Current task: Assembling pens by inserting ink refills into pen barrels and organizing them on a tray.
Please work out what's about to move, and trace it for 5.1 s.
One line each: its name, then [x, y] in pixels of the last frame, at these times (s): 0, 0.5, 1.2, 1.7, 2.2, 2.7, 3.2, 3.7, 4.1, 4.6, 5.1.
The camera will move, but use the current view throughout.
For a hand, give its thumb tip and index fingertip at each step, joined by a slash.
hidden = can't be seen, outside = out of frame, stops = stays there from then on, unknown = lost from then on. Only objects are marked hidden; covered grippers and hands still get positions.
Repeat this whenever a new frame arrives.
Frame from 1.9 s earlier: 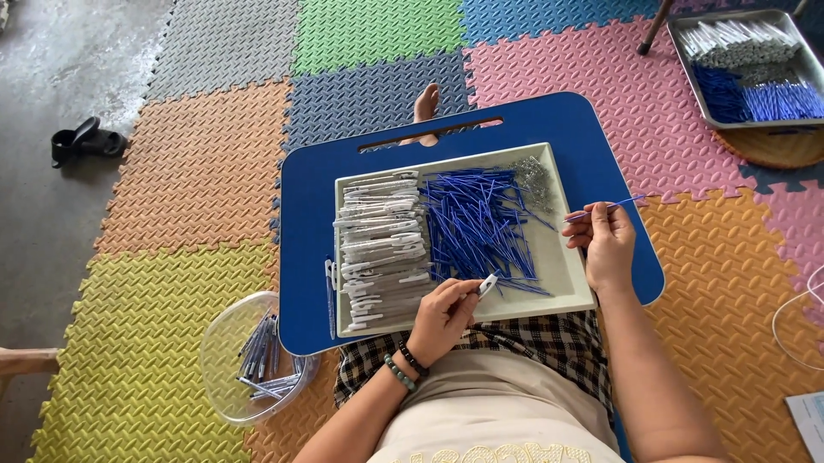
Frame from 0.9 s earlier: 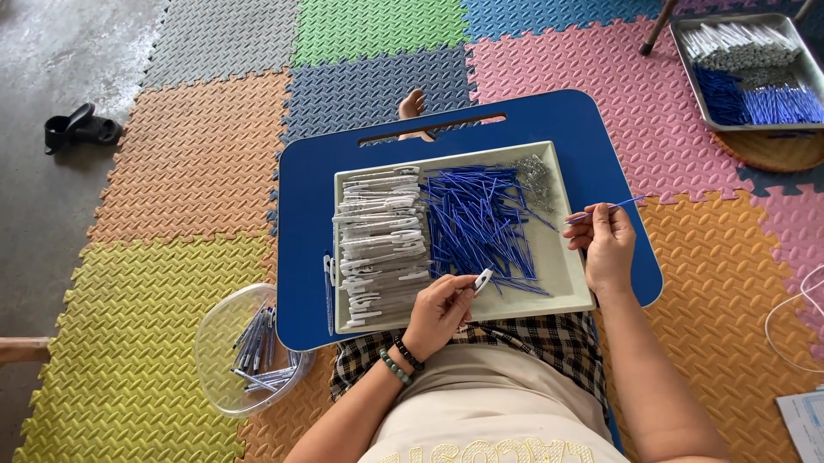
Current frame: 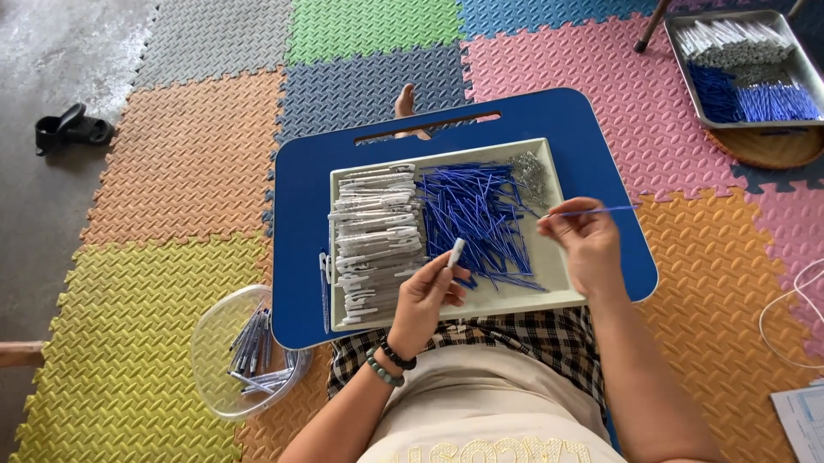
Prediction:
blue ink refill: [590, 211] [489, 278] [483, 289] [493, 252] [533, 209] [525, 208] [518, 207] [511, 207] [566, 178] [590, 188] [584, 195]
white and clear pen barrel: [445, 273] [439, 282] [442, 286] [443, 296] [427, 316] [423, 317] [428, 324] [380, 278] [371, 270] hidden hidden
white and clear pen barrel: [324, 291] [324, 291] [324, 291] [324, 291] [324, 291] [324, 291] [324, 291] [324, 291] [324, 291] [324, 291] [299, 281]
left hand: [446, 271]/[453, 251] [436, 283]/[442, 256] [441, 289]/[441, 260] [441, 295]/[447, 272] [429, 318]/[439, 294] [421, 310]/[425, 274] [427, 318]/[435, 283] [383, 287]/[394, 270] [363, 278]/[384, 263] [307, 281]/[306, 267] [302, 294]/[296, 282]
right hand: [555, 215]/[564, 209] [449, 280]/[456, 276] [446, 284]/[456, 283] [454, 250]/[453, 251] [497, 193]/[495, 199] [449, 240]/[467, 206] [437, 257]/[433, 263] [509, 202]/[504, 204] [558, 178]/[556, 182] [583, 187]/[577, 190] [586, 193]/[574, 196]

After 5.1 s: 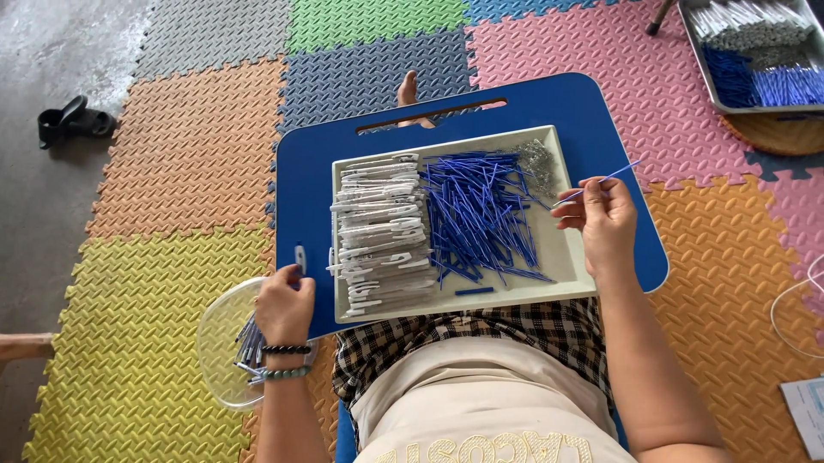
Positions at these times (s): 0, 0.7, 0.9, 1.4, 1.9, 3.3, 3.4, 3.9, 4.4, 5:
blue ink refill: [597, 183] [562, 204] [556, 208] [500, 230] [446, 251] [489, 290] [486, 295] [506, 255] [500, 233] [495, 228]
white and clear pen barrel: [300, 275] [315, 263] [323, 261] [318, 266] [317, 271] [445, 293] [444, 295] [441, 299] [446, 307] [438, 306]
left hand: [305, 282]/[299, 270] [330, 255]/[325, 248] [339, 252]/[331, 246] [325, 258]/[321, 252] [336, 258]/[334, 254] [444, 293]/[436, 254] [444, 294]/[436, 256] [440, 293]/[437, 259] [450, 308]/[454, 274] [443, 300]/[445, 270]
right hand: [599, 181]/[587, 184] [543, 209]/[546, 207] [537, 215]/[538, 210] [452, 259]/[454, 262] [437, 261]/[437, 271] [445, 287]/[460, 286] [446, 290]/[461, 288] [467, 262]/[468, 249] [464, 237]/[460, 238] [457, 233]/[451, 234]

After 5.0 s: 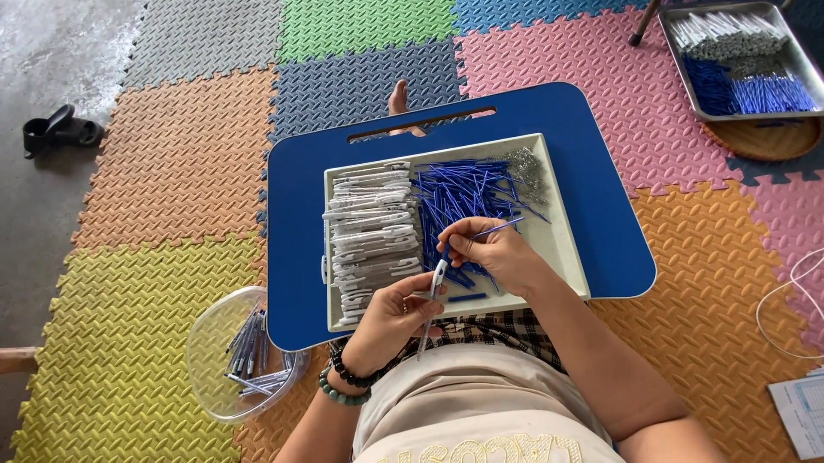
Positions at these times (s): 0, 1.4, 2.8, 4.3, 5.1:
blue ink refill: [487, 231] [440, 264] [557, 149] [508, 215] [472, 210]
white and clear pen barrel: [431, 305] [396, 311] [350, 210] hidden hidden
white and clear pen barrel: [324, 280] [324, 280] hidden [289, 270] [312, 239]
left hand: [437, 303]/[438, 273] [410, 283]/[419, 277] [343, 215]/[345, 209] [263, 241]/[277, 241] [318, 230]/[323, 223]
right hand: [450, 236]/[444, 238] [462, 238]/[442, 245] [554, 141]/[542, 147] [498, 214]/[491, 227] [457, 219]/[446, 233]

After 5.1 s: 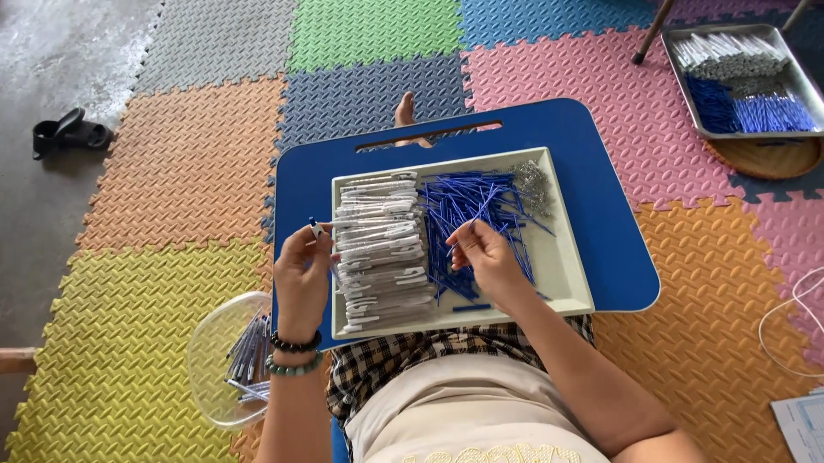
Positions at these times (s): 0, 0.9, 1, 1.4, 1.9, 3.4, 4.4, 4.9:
blue ink refill: [476, 219] [473, 277] [474, 279] [467, 304] [493, 243] [452, 270] [478, 261] [574, 185]
white and clear pen barrel: [318, 244] [430, 296] [430, 295] [431, 292] [443, 312] [416, 295] [422, 309] [367, 224]
left hand: [325, 236]/[329, 229] [429, 292]/[422, 251] [429, 293]/[420, 252] [432, 293]/[423, 251] [443, 309]/[444, 273] [420, 275]/[430, 275] [433, 285]/[440, 286] [368, 221]/[364, 213]
right hand: [462, 227]/[450, 241] [430, 284]/[437, 279] [431, 285]/[439, 280] [432, 287]/[434, 287] [445, 252]/[451, 264] [462, 254]/[446, 253] [477, 266]/[473, 253] [550, 187]/[565, 180]

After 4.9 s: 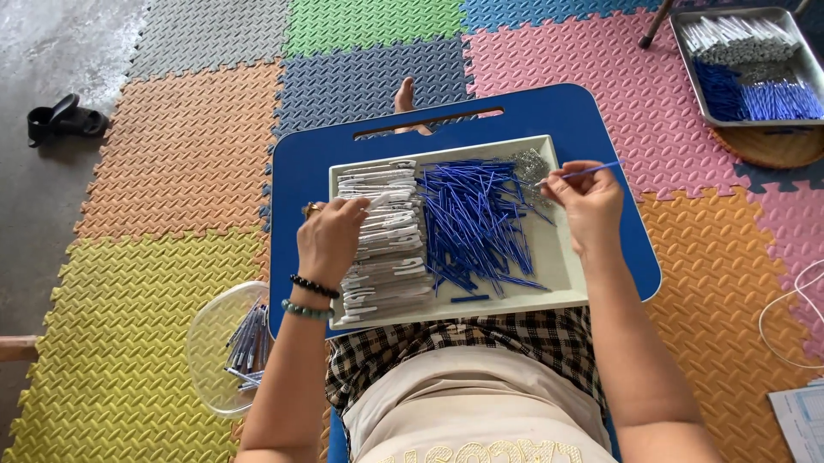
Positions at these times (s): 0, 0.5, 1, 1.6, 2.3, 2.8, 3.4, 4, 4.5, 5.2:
blue ink refill: [577, 174] [575, 146] hidden hidden hidden hidden hidden hidden hidden hidden
bunch of white and blue pens: [249, 340] [249, 340] [249, 340] [249, 340] [254, 344] [221, 347] [356, 262] [503, 262] [505, 264] [508, 268]
left hand: [366, 209]/[361, 201] [370, 213]/[379, 204] [225, 239]/[210, 215] [299, 339]/[248, 325] [290, 340]/[281, 363] [234, 346]/[232, 353] [330, 268]/[346, 268] [473, 293]/[475, 255] [470, 289]/[469, 283] [416, 280]/[422, 261]
right hand: [553, 175]/[568, 168] [560, 152]/[560, 150] [494, 218]/[499, 208] [534, 239]/[535, 244] [519, 255]/[522, 250] [460, 264]/[458, 259] [533, 235]/[539, 232] [528, 265]/[529, 259] [545, 211]/[546, 210] [537, 220]/[543, 223]

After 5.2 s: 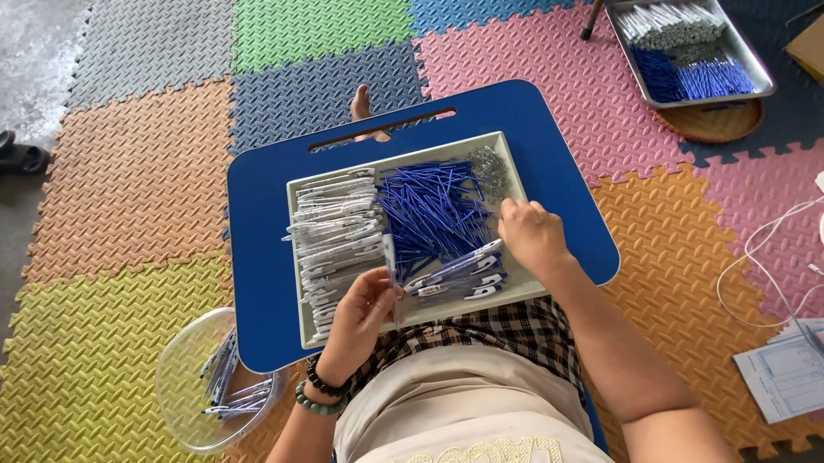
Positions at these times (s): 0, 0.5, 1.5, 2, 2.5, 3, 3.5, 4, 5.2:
white and clear pen with blue plunger: [391, 275] [376, 289] [411, 288] [412, 287] [409, 284] [423, 306] [411, 305] [407, 317] [390, 318]
blue ink refill: [496, 213] [530, 239] [463, 268] [467, 285] [459, 303] [476, 236] [472, 231] [470, 232] [424, 256]
left hand: [390, 292]/[395, 272] [372, 296]/[378, 269] [409, 293]/[407, 260] [408, 294]/[404, 259] [414, 296]/[406, 259] [423, 313]/[425, 277] [408, 309]/[415, 277] [403, 322]/[418, 293] [391, 295]/[403, 280]
right hand: [507, 221]/[513, 224] [549, 251]/[545, 247] [417, 284]/[428, 280] [414, 283]/[425, 286] [415, 295]/[421, 289] [420, 256]/[424, 258] [423, 237]/[423, 243] [425, 241]/[418, 245] [439, 226]/[429, 236]

